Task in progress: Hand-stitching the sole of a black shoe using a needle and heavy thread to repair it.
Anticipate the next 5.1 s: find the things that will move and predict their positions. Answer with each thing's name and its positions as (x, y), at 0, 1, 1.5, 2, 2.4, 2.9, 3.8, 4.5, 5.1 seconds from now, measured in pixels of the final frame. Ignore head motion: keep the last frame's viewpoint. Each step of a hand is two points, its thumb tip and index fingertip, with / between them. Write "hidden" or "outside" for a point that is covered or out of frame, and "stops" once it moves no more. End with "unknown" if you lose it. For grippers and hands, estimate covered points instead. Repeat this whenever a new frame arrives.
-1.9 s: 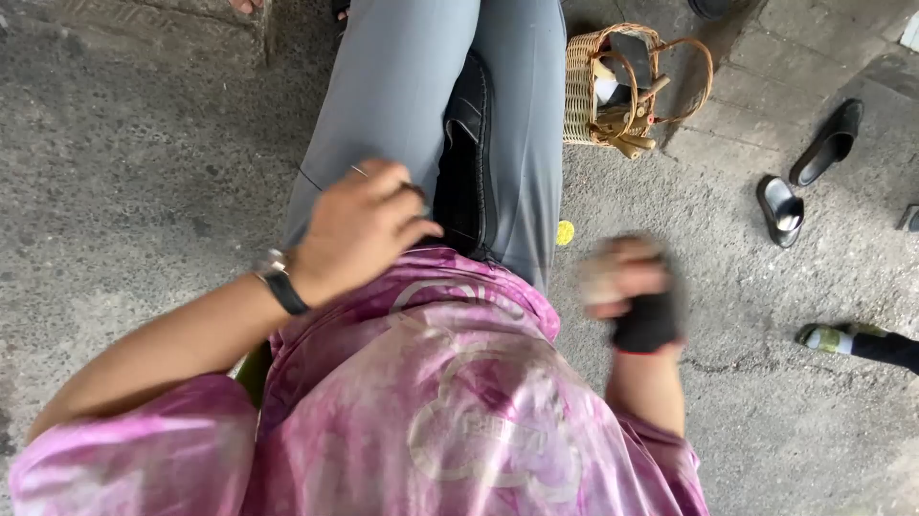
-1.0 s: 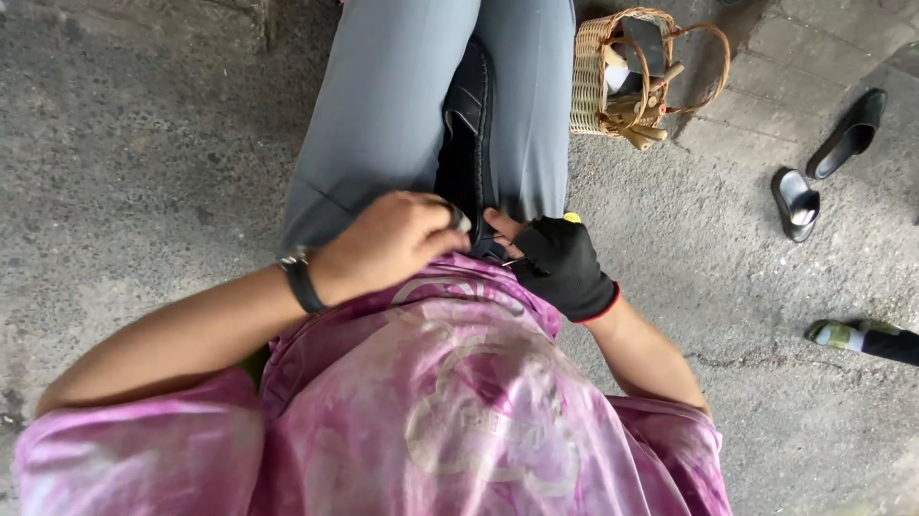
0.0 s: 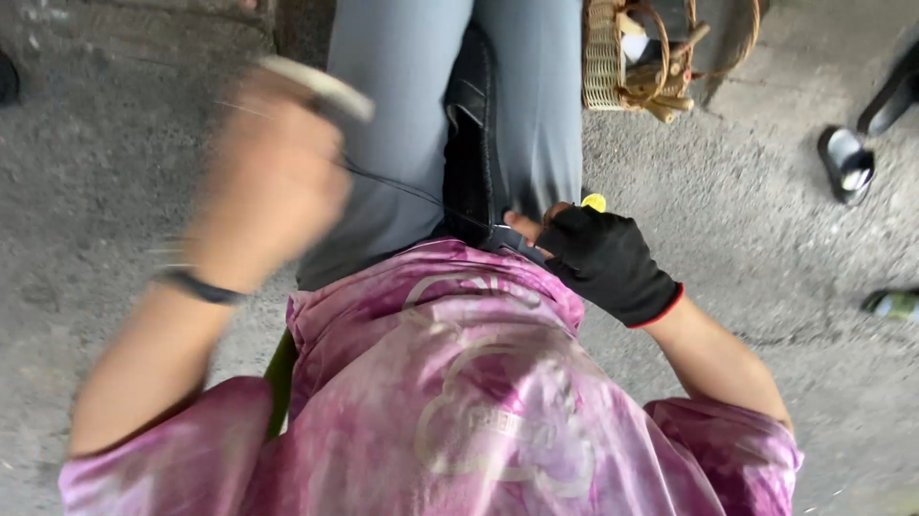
black slide sandal: (468, 136) (487, 121) (479, 114) (472, 115) (473, 118) (477, 120) (488, 122) stops
wooden-handled stitching awl: (524, 231) (507, 248) (519, 234) (511, 237) (508, 233) (511, 239) (540, 252) (513, 257) (693, 201)
heavy black thread: (402, 188) (339, 189) (344, 207) (345, 197) (362, 206) (382, 198) (387, 194) (385, 203) (441, 222)
left hand: (321, 161)/(316, 173) (484, 268)/(486, 226) (492, 251)/(479, 205) (487, 238)/(476, 230) (490, 255)/(470, 251) (473, 231)/(473, 196) (491, 255)/(464, 229) (484, 270)/(490, 215) (385, 177)/(410, 153)
right hand: (548, 232)/(511, 213) (512, 258)/(506, 227) (514, 239)/(516, 213) (507, 251)/(511, 219) (506, 252)/(512, 215) (509, 250)/(507, 221) (502, 257)/(513, 244) (492, 249)/(491, 223) (702, 199)/(687, 186)

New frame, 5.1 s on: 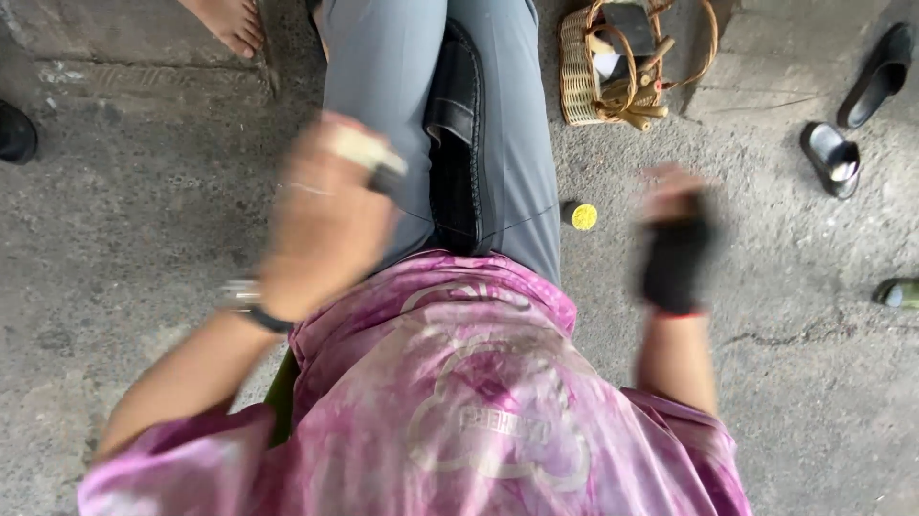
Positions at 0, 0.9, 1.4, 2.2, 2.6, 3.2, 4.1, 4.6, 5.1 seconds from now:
wooden-handled stitching awl: (663, 193) (522, 246) (522, 262) (566, 210) (511, 186) (508, 175) (505, 175) (488, 170) (493, 173)
heavy black thread: (414, 218) hidden hidden (367, 207) stops
left hand: (368, 191)/(389, 167) (480, 257)/(444, 228) (480, 252)/(473, 247) (193, 115)/(101, 45) (434, 137)/(420, 69) (445, 152)/(449, 88) (444, 153)/(446, 90) (441, 142)/(432, 86) (418, 135)/(416, 74)
right hand: (671, 191)/(656, 180) (493, 244)/(487, 240) (484, 273)/(487, 271) (552, 216)/(568, 173) (496, 188)/(500, 158) (493, 186)/(492, 163) (491, 183)/(490, 160) (477, 181)/(476, 153) (483, 188)/(480, 161)

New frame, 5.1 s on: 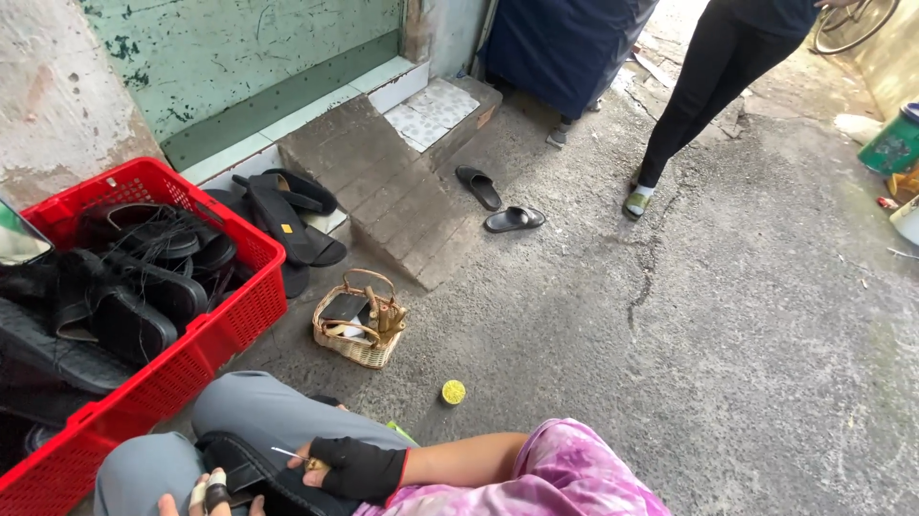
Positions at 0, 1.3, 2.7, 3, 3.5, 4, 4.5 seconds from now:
wooden-handled stitching awl: (307, 462) (385, 368) (426, 388) (364, 455) (340, 490) (340, 495) (360, 489)
left hand: (260, 501)/(219, 475) (268, 495)/(224, 467) (253, 478)/(231, 474) outside outside (348, 506)/(318, 515) (340, 515)/outside
right hand: (309, 477)/(294, 466) (381, 373)/(381, 369) (436, 387)/(425, 390) (380, 461)/(359, 456) (357, 470)/(328, 492) (360, 469)/(314, 504) (369, 494)/(343, 486)

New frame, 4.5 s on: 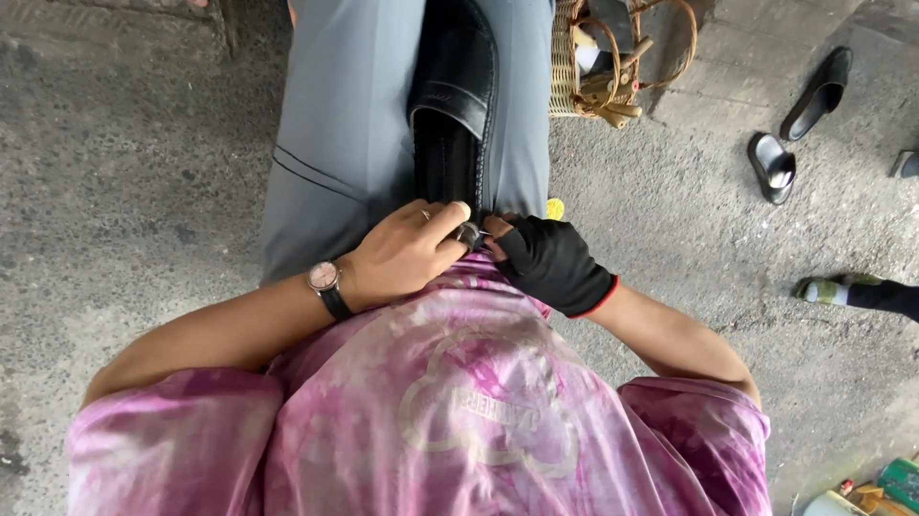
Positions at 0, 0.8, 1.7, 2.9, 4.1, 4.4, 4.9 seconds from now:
black slide sandal: (451, 122) (453, 121) (461, 127) (471, 123) (471, 123) (471, 123) (459, 117)
wooden-handled stitching awl: (491, 236) (490, 233) (493, 235) (787, 213) (516, 247) (536, 244) (500, 224)
heavy black thread: (327, 178) (313, 175) (322, 192) (366, 183) (332, 212) (356, 167) (335, 179)
left hand: (472, 246)/(444, 248) (432, 201)/(424, 199) (453, 241)/(450, 198) (292, 130)/(268, 108) (486, 245)/(473, 223) (223, 103)/(210, 72) (469, 246)/(456, 204)
right hand: (491, 249)/(484, 216) (486, 244)/(493, 225) (505, 247)/(493, 229) (816, 177)/(775, 195) (489, 249)/(493, 233) (526, 252)/(518, 225) (534, 225)/(491, 212)

